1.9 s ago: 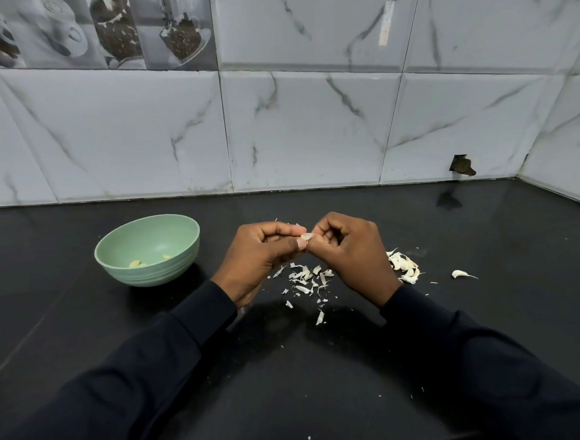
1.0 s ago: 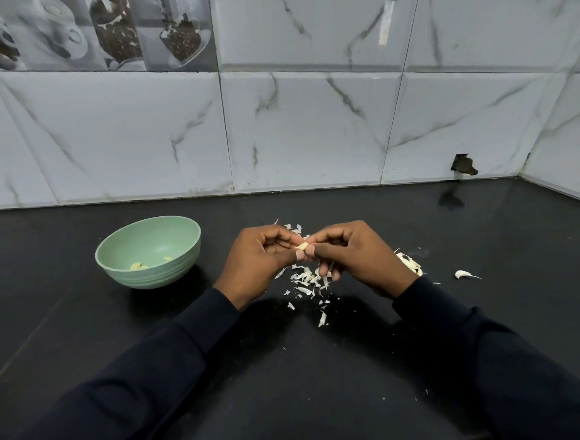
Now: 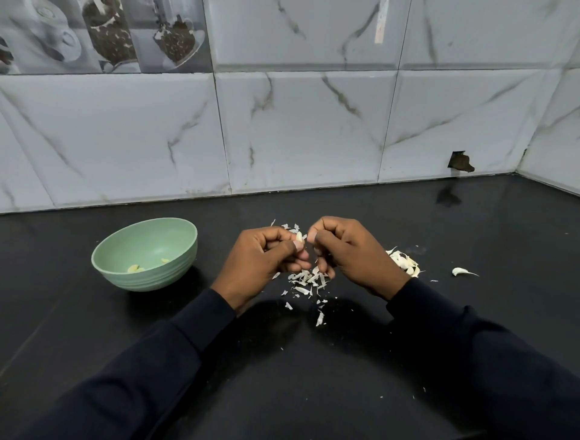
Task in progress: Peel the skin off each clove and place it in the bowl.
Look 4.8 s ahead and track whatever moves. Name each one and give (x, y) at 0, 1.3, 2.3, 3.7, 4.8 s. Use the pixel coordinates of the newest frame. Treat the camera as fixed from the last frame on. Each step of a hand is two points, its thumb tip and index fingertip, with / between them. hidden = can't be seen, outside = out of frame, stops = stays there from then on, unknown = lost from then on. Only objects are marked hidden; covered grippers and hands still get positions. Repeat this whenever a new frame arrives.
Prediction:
small garlic clove: (300, 239) (301, 242) (300, 241) (291, 243) (154, 245)
left hand: (297, 244)/(301, 249) (298, 246)/(297, 238) (297, 248)/(299, 240) (283, 241)/(286, 238) (260, 257)/(255, 256)
right hand: (312, 232)/(312, 248) (305, 248)/(310, 245) (304, 245)/(303, 197) (309, 248)/(308, 242) (157, 231)/(152, 230)

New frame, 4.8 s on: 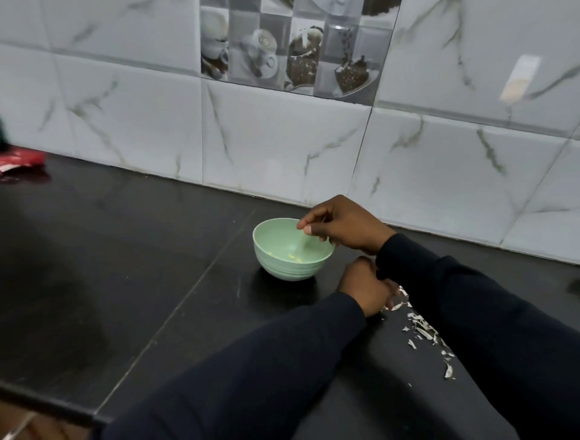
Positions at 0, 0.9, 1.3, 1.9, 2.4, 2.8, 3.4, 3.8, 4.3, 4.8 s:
small garlic clove: (302, 243) (307, 258) stops
small garlic clove: hidden (521, 343) (485, 293) (423, 287) (427, 289) (432, 291) (433, 287) (423, 283) (435, 295) (434, 296)
left hand: (386, 286)/(387, 283) (411, 286)/(407, 293) (437, 297)/(433, 292) (420, 293)/(416, 286) (417, 291)/(425, 293) (423, 295)/(427, 293) (427, 278)/(432, 288) (420, 278)/(427, 285) (428, 292)/(432, 298) (429, 293)/(430, 296)
right hand: (307, 232)/(302, 230) (524, 340)/(522, 346) (483, 295)/(477, 287) (431, 288)/(424, 285) (428, 286)/(435, 294) (433, 293)/(440, 303) (438, 291)/(438, 301) (453, 302)/(458, 321) (441, 298)/(439, 304) (437, 298)/(448, 308)

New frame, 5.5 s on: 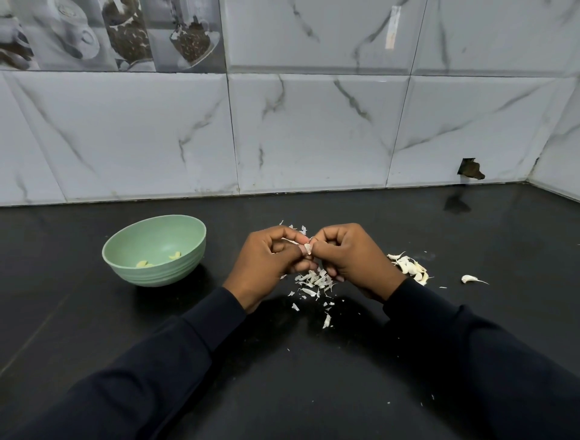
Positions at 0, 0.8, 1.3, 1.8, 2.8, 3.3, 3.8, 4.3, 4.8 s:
small garlic clove: (307, 248) (305, 247) (304, 245) (308, 244) (297, 238) (306, 253) (234, 208) (164, 261) (164, 261)
left hand: (303, 249)/(305, 248) (303, 253)/(302, 246) (306, 249)/(299, 238) (304, 249)/(307, 234) (295, 239)/(302, 232) (302, 250)/(296, 241) (294, 253)/(296, 262) (292, 254)/(289, 262) (302, 253)/(297, 268)
right hand: (311, 246)/(314, 258) (312, 246)/(310, 254) (306, 249)/(313, 231) (309, 247)/(325, 225) (316, 241)/(327, 257) (310, 253)/(307, 243) (233, 213)/(227, 210) (210, 191)/(211, 192) (401, 247)/(402, 250)

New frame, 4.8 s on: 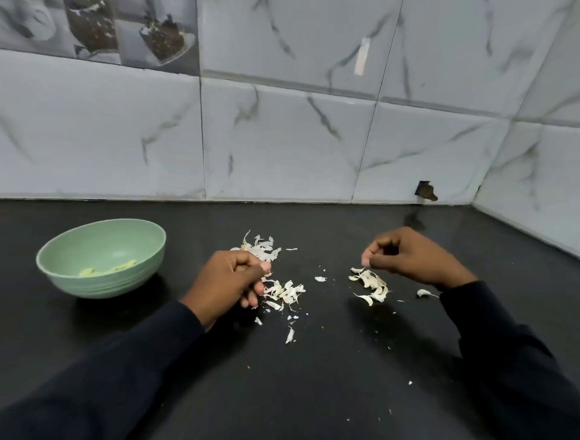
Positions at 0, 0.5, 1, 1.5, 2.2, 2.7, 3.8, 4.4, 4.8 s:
small garlic clove: hidden hidden hidden (371, 282) (338, 265) (273, 261) hidden (276, 271) (278, 267)
left hand: (268, 265)/(262, 279) (269, 264)/(264, 279) (268, 262)/(263, 276) (268, 260)/(263, 276) (275, 262)/(268, 275) (276, 271)/(272, 264) (267, 268)/(269, 272) (266, 268)/(268, 275) (268, 265)/(270, 271)
right hand: (364, 261)/(365, 264) (360, 304)/(362, 298) (370, 307)/(368, 294) (363, 300)/(363, 287) (335, 265)/(341, 270) (277, 256)/(275, 252) (272, 269)/(287, 272) (268, 271)/(285, 275) (278, 263)/(285, 271)

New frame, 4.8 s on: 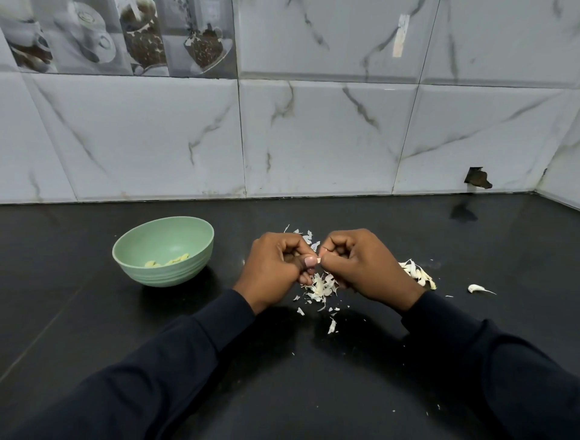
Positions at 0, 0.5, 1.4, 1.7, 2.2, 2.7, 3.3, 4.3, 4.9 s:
small garlic clove: (318, 260) (318, 244) (318, 250) (318, 249) (324, 259) (327, 247) (321, 252) stops
left hand: (309, 258)/(311, 264) (310, 246)/(316, 243) (315, 254)/(317, 244) (318, 254)/(319, 241) (316, 258)/(315, 242) (319, 250)/(300, 236) (309, 246)/(287, 237) (318, 249)/(320, 242) (318, 250)/(323, 244)
right hand: (319, 256)/(325, 264) (333, 243)/(325, 255) (322, 251)/(323, 250) (325, 246)/(321, 249) (328, 259)/(332, 263) (334, 247)/(329, 249) (329, 245)/(324, 260) (327, 247)/(325, 254) (325, 248)/(325, 256)

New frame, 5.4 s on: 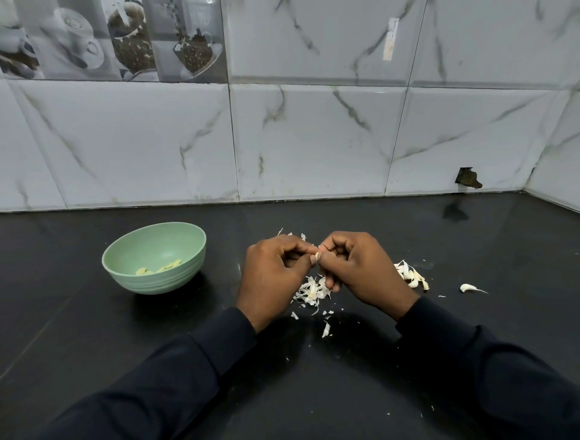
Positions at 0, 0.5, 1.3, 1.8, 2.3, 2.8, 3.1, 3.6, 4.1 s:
left hand: (312, 256)/(318, 251) (315, 250)/(313, 244) (315, 253)/(315, 248) (314, 250)/(317, 242) (308, 249)/(311, 241) (308, 256)/(306, 248) (307, 253)/(303, 243) (309, 253)/(309, 249) (312, 261)/(312, 254)
right hand: (318, 255)/(320, 262) (318, 246)/(321, 258) (318, 250)/(319, 259) (321, 250)/(321, 258) (325, 239)/(320, 260) (315, 254)/(312, 261) (318, 255)/(314, 259) stops

